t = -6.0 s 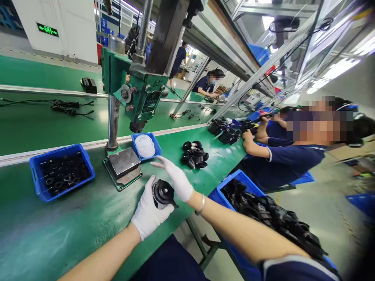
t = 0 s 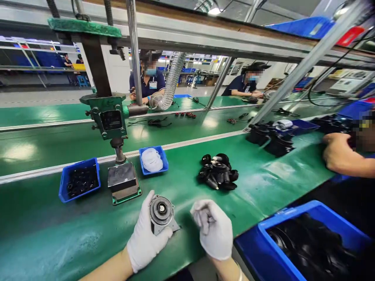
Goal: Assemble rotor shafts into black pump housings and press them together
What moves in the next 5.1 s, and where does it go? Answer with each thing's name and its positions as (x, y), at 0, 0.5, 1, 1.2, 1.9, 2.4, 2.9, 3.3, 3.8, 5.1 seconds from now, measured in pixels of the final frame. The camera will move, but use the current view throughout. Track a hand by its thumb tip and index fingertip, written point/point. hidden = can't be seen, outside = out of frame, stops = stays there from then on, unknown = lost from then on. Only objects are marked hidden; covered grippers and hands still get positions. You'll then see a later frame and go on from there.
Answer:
black pump housing with rotor: (162, 214) (163, 210) (165, 211) (170, 210) (180, 211) (173, 213) (164, 215) (165, 212) (166, 214) (167, 227)
left hand: (167, 225)/(153, 192) (170, 223)/(153, 191) (174, 242)/(153, 195) (156, 228)/(147, 190) (143, 209)/(141, 186) (150, 210)/(147, 190) (172, 235)/(156, 194) (170, 231)/(155, 190) (177, 237)/(155, 190) (163, 217)/(165, 201)

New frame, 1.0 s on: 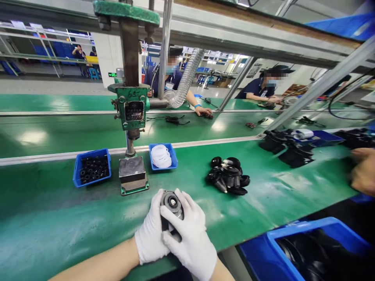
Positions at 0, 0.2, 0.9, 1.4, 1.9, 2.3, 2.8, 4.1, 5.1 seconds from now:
black pump housing with rotor: (172, 208) (177, 208) (188, 210) (181, 211) (171, 212) (173, 209) (173, 211) (174, 224) (175, 218)
left hand: (180, 239)/(161, 191) (165, 223)/(155, 185) (152, 203)/(149, 182) (158, 205)/(155, 185) (178, 232)/(164, 191) (177, 228)/(163, 187) (183, 234)/(164, 187) (171, 214)/(172, 198) (177, 237)/(172, 192)
right hand: (166, 231)/(160, 209) (173, 221)/(167, 203) (181, 222)/(176, 210) (177, 224)/(170, 210) (185, 209)/(182, 193) (192, 201)/(185, 194) (177, 211)/(168, 194) (183, 209)/(180, 201) (178, 218)/(169, 202)

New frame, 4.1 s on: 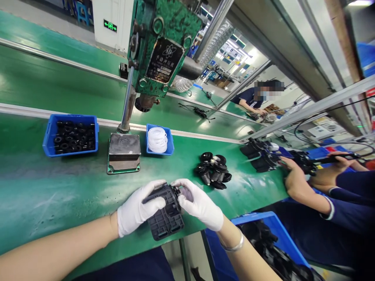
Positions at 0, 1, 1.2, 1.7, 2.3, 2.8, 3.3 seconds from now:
black pump housing with rotor: (164, 209) (166, 203) (166, 203) (165, 202) (166, 202) (165, 201) (166, 199)
left hand: (165, 200)/(165, 184) (165, 221)/(167, 178) (163, 215)/(170, 185) (167, 214)/(171, 187) (168, 215)/(171, 186) (168, 218)/(161, 174) (167, 217)/(159, 173)
right hand: (176, 197)/(173, 188) (169, 204)/(163, 188) (171, 203)/(164, 187) (171, 202)/(164, 187) (171, 201)/(163, 186) (171, 198)/(168, 182) (207, 196)/(195, 198)

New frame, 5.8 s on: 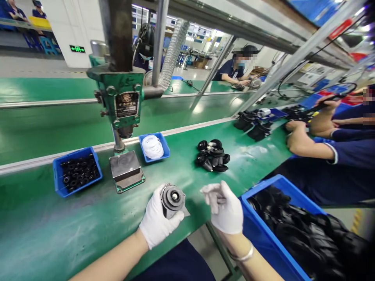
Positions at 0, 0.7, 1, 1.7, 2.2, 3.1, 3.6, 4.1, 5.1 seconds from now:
black pump housing with rotor: (173, 201) (167, 197) (165, 192) (155, 202) (155, 202) hidden hidden (156, 203) (147, 203)
black pump cover with spout: hidden hidden hidden hidden hidden hidden hidden (240, 205) (175, 181)
left hand: (178, 212)/(164, 186) (171, 205)/(155, 181) (169, 202)/(153, 177) (144, 204)/(146, 187) (138, 200)/(145, 193) unknown
right hand: (210, 186)/(193, 183) (163, 148)/(159, 143) (151, 143)/(151, 142) (161, 187)/(159, 191) (159, 190)/(155, 191) (199, 198)/(201, 189) outside (252, 207)/(244, 188) (171, 181)/(166, 173)

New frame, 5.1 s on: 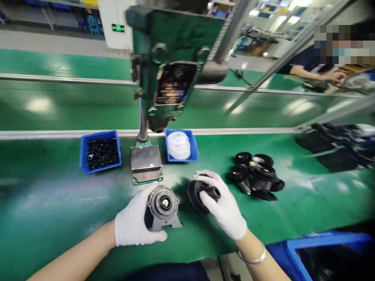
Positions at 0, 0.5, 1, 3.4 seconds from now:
black pump housing with rotor: (163, 208) (153, 213) (153, 212) (151, 159)
black pump cover with spout: (202, 195) (163, 201) (164, 199) (151, 141)
left hand: (160, 233)/(157, 184) (164, 237)/(163, 189) (163, 235)/(162, 191) (152, 163)/(144, 130)
right hand: (197, 193)/(192, 182) (160, 202)/(157, 183) (160, 202)/(157, 183) unknown

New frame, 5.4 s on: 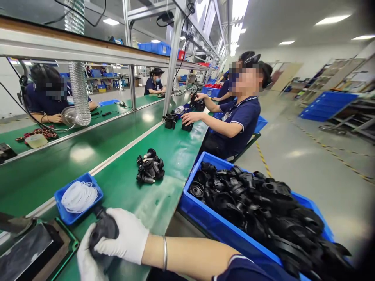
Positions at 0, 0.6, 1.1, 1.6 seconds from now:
black pump housing with rotor: (102, 246) (173, 174) (173, 137) hidden
black pump cover with spout: (104, 226) (177, 168) (173, 131) hidden
left hand: (92, 236)/(94, 220) (118, 233)/(130, 219) unknown
right hand: (91, 257)/(103, 225) (172, 181)/(178, 159) (173, 141)/(177, 137) (160, 161)/(158, 155)

